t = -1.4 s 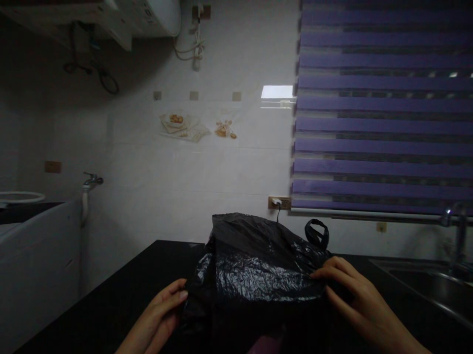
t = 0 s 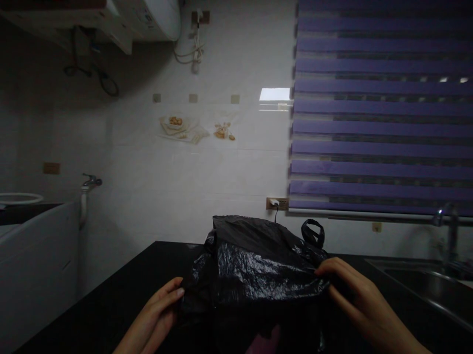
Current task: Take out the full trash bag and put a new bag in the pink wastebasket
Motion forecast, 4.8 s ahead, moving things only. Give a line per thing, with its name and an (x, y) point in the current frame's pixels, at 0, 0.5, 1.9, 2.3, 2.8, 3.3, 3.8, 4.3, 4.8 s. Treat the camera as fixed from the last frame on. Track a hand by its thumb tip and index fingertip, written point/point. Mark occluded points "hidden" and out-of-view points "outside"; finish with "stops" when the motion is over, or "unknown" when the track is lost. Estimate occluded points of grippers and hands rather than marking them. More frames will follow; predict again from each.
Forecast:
empty black plastic trash bag: (255, 283) (257, 284) (258, 284) (259, 285) (259, 285) (261, 286) (262, 288) (263, 289) (262, 297)
left hand: (187, 289)/(189, 275) (187, 288)/(188, 278) (183, 293)/(179, 280) (183, 294)/(180, 281) (182, 294)/(180, 281) (181, 295)/(177, 281) (179, 297)/(177, 283) (177, 298)/(176, 282) (173, 299)/(176, 287)
right hand: (327, 280)/(316, 277) (333, 282)/(322, 277) (344, 285)/(336, 283) (348, 285)/(339, 283) (351, 286)/(342, 283) (357, 288)/(350, 287) (359, 290)/(348, 283) (361, 291)/(348, 286) (364, 297)/(350, 291)

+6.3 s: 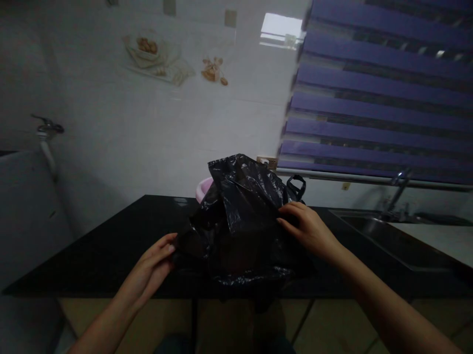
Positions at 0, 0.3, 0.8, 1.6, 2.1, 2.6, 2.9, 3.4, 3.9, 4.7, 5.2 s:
empty black plastic trash bag: (244, 228) (244, 228) (244, 227) (246, 231) (247, 231) (249, 230) (248, 230) (248, 229) (248, 232) (250, 238) (250, 241)
left hand: (178, 244)/(180, 235) (170, 234)/(177, 227) (198, 211)/(201, 210) (206, 226)/(205, 223) (205, 228)/(200, 225) (203, 229)/(193, 228) (201, 231)/(191, 230) (201, 231)/(196, 222) (200, 234)/(199, 228) (197, 241)/(190, 237) (193, 243)/(188, 229)
right hand: (278, 217)/(276, 216) (278, 215)/(276, 215) (278, 217)/(276, 217) (284, 219)/(279, 218) (291, 223)/(289, 222) (296, 224)/(296, 224) (297, 224)/(299, 226) (300, 224)/(296, 220) (303, 227)/(300, 224) (306, 235)/(309, 227) (314, 233)/(315, 227)

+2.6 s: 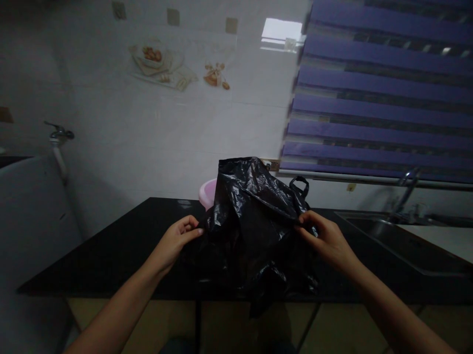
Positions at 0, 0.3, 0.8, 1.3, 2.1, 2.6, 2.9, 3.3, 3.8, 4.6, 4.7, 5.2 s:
empty black plastic trash bag: (251, 231) (250, 231) (250, 230) (250, 233) (252, 239) (252, 241) (254, 240) (256, 246) (256, 258) (265, 301) (266, 302) (269, 326)
left hand: (206, 230)/(196, 229) (204, 232)/(194, 231) (203, 231)/(199, 223) (203, 235)/(202, 229) (200, 241)/(193, 238) (196, 244)/(191, 230) (192, 247)/(195, 234) (192, 246)/(193, 238) (192, 256)/(193, 243) (182, 316)/(186, 304) (182, 320)/(185, 307) (170, 336)/(172, 320)
right hand: (298, 224)/(298, 225) (299, 225)/(302, 227) (302, 225)/(299, 221) (305, 228)/(302, 225) (308, 236)/(312, 228) (316, 233)/(317, 228) (321, 234)/(321, 228) (326, 238)/(326, 231) (331, 247)/(332, 238) (367, 307)/(368, 286) (370, 310)/(370, 288) (384, 325)/(380, 300)

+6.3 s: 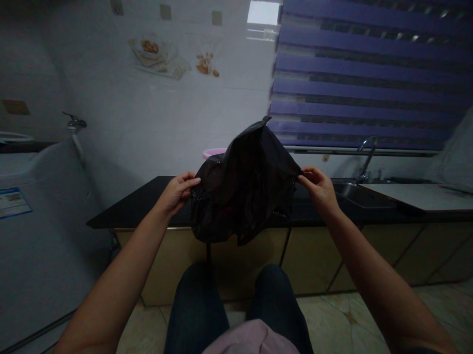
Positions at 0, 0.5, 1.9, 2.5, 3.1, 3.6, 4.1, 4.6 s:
right hand: (295, 176)/(299, 173) (297, 175)/(301, 172) (299, 176)/(302, 173) (300, 176)/(305, 174) (301, 177)/(305, 175) (302, 177)/(306, 174) (304, 177)/(308, 174) (306, 176)/(310, 174)

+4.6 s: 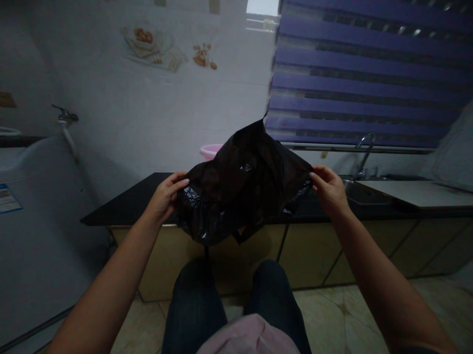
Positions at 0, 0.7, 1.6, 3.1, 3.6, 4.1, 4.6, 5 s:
empty black plastic trash bag: (242, 185) (242, 188) (245, 195) (246, 200) (245, 199) (244, 202) (242, 211) (242, 213)
left hand: (192, 181)/(190, 175) (193, 183)/(196, 180) (191, 179)/(198, 185) (201, 187)/(201, 185) (202, 190)/(199, 188) stops

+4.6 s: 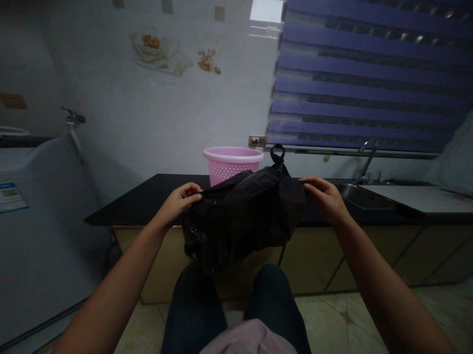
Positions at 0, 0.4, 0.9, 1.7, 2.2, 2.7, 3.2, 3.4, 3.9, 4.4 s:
left hand: (204, 195)/(200, 193) (203, 195)/(200, 192) (206, 196)/(202, 193) (214, 203)/(205, 199) (212, 203)/(205, 199) (209, 201)/(202, 197) (206, 200)/(198, 198) stops
right hand: (301, 184)/(297, 181) (303, 183)/(298, 179) (307, 176)/(304, 177) (302, 176)/(300, 177) (303, 178)/(301, 180) (304, 178)/(300, 180) (306, 180)/(303, 183) stops

